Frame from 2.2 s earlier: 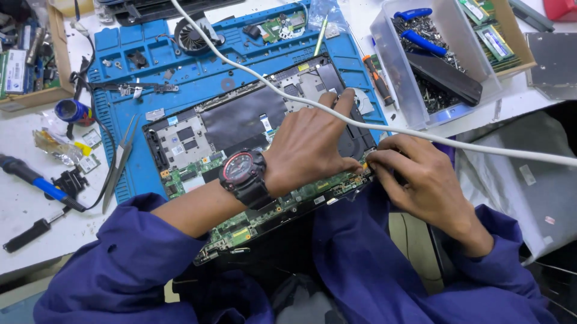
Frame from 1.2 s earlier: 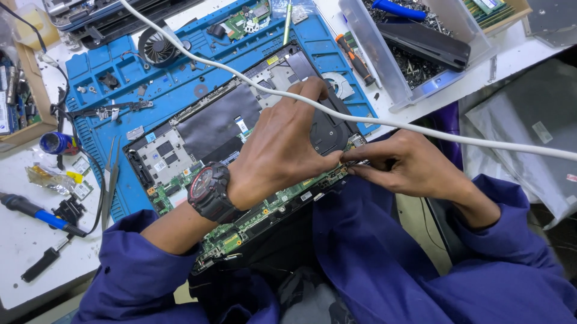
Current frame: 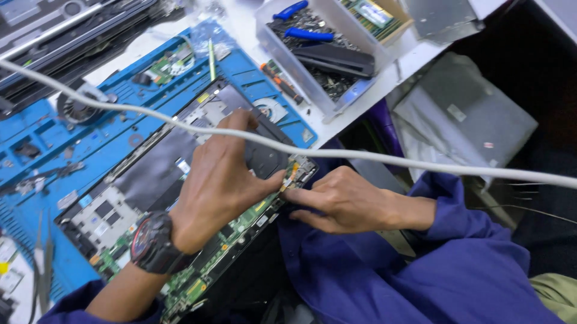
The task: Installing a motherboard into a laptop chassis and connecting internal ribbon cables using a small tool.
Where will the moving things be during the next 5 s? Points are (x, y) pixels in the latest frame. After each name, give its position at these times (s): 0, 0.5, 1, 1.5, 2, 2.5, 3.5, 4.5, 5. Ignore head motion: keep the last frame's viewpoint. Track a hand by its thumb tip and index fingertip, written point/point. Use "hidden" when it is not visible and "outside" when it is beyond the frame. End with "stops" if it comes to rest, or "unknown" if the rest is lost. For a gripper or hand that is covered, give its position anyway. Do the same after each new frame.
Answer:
open laptop chassis with green motherboard: (185, 202) (185, 202) (185, 202) (185, 202) (185, 202) (185, 202) (186, 192) (195, 196) (188, 189)
left hand: (282, 172)/(260, 136) (286, 178)/(257, 133) (282, 178)/(251, 130) (281, 177)/(251, 128) (294, 174)/(266, 132) (284, 196)/(269, 165) (211, 208)/(209, 174) (221, 197)/(203, 161) (237, 256)/(218, 221)
right hand: (295, 216)/(287, 196) (297, 212)/(300, 202) (293, 216)/(283, 203) (294, 215)/(283, 201) (300, 218)/(290, 203) (307, 213)/(299, 201) (254, 164)/(239, 143) (240, 153)/(223, 138) (261, 176)/(236, 154)

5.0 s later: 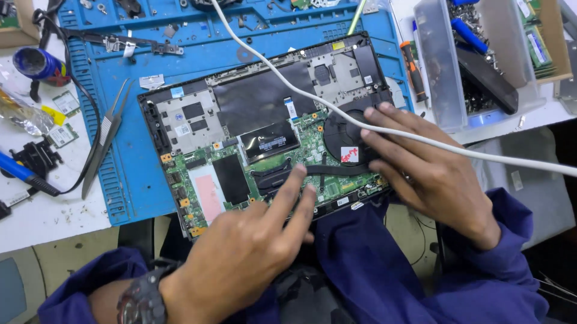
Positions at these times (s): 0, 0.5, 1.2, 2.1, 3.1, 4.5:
open laptop chassis with green motherboard: (275, 137) (278, 138) (278, 138) (278, 138) (278, 138) (288, 145)
left hand: (308, 231)/(308, 189) (279, 233)/(290, 206) (239, 293)/(213, 242) (189, 254)/(200, 241) (171, 244)/(175, 247) (242, 166)/(233, 137)
right hand: (369, 164)/(361, 130) (361, 195)/(339, 168) (344, 211)/(335, 179) (248, 246)/(242, 239) (245, 243)/(231, 235) (325, 244)/(329, 245)

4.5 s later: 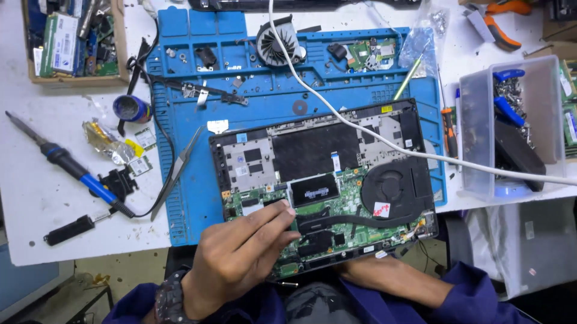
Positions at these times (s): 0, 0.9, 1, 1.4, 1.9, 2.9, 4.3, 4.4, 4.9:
open laptop chassis with green motherboard: (322, 189) (339, 171) (344, 168) (320, 191) (314, 186) stops
blue and black soldering iron: (72, 167) (72, 167) (72, 167) (72, 167) (72, 167) (154, 177) (113, 156) stops
metal tweezers: (177, 171) (177, 171) (177, 171) (177, 171) (177, 171) (149, 201) (176, 167) (171, 170) (171, 170)
left hand: (296, 235)/(293, 214) (302, 178)/(289, 168) (300, 181)/(292, 173) (302, 207)/(293, 178) (281, 206)/(285, 193) (43, 266)/(41, 258) (112, 231)/(103, 216) (205, 238)/(200, 225) (294, 199)/(309, 179)
right hand: (340, 273)/(342, 273) (335, 242)/(326, 231) (331, 241)/(320, 227) (356, 320)/(350, 305) (306, 253)/(264, 242) (157, 196)/(188, 193) (240, 256)/(240, 256) (284, 268)/(298, 273) (340, 160)/(325, 155)

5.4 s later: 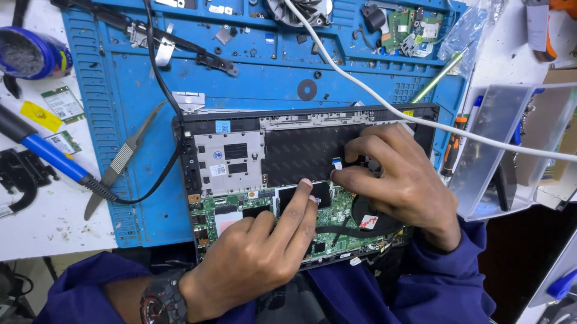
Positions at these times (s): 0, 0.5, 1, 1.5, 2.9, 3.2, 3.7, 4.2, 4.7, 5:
black display cable with silver connector: hidden hidden hidden hidden (257, 289) (253, 290) (247, 288) (249, 282) stops
left hand: (308, 222)/(307, 207) (309, 223)/(314, 202) (329, 195)/(336, 191) (319, 199)/(334, 196) (244, 306)/(250, 293) outside/(246, 296) (228, 321)/(238, 294) (237, 310)/(240, 288) (239, 307)/(240, 291) (233, 313)/(237, 291)
right hand: (344, 180)/(339, 175) (358, 159)/(336, 167) (365, 156)/(342, 160) (365, 156)/(342, 160) (319, 288)/(313, 272) (258, 316)/(265, 297) (261, 317)/(256, 289) (260, 314)/(255, 286) (262, 303)/(258, 280) (261, 299)/(260, 277)

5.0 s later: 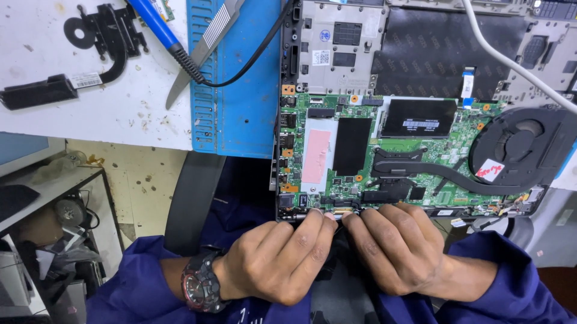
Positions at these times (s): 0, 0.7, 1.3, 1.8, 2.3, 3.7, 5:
left hand: (329, 238)/(329, 219) (336, 235)/(331, 218) (341, 228)/(333, 218) (339, 230)/(336, 218) (342, 235)/(340, 216) stops
right hand: (355, 236)/(351, 215) (359, 239)/(350, 215) (359, 242)/(352, 219) (366, 241)/(351, 216) stops

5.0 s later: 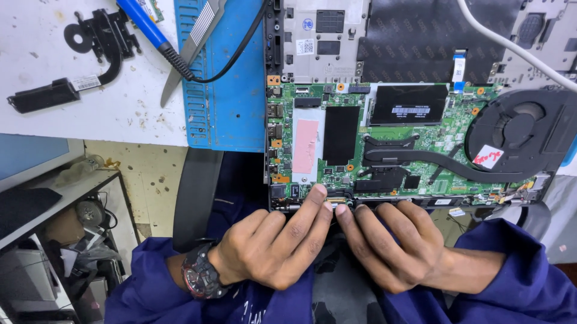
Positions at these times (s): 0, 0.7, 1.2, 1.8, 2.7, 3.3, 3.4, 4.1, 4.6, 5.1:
black display cable with silver connector: (335, 205) (337, 211) (327, 208) (313, 216) (323, 216) stops
left hand: (328, 224)/(329, 204) (334, 217)/(327, 192) (305, 227)/(318, 200) (301, 243)/(308, 227) (302, 230)/(305, 228) (301, 244)/(301, 238) (298, 241)/(300, 238) (305, 245)/(305, 235) (301, 242)/(300, 239) (298, 240)/(297, 239)
right hand: (355, 229)/(342, 209) (369, 230)/(354, 212) (341, 220)/(338, 204) (325, 222)/(330, 204) (337, 217)/(343, 212) (334, 214)/(340, 210) (334, 213)/(338, 209) (323, 212)/(331, 202) stops

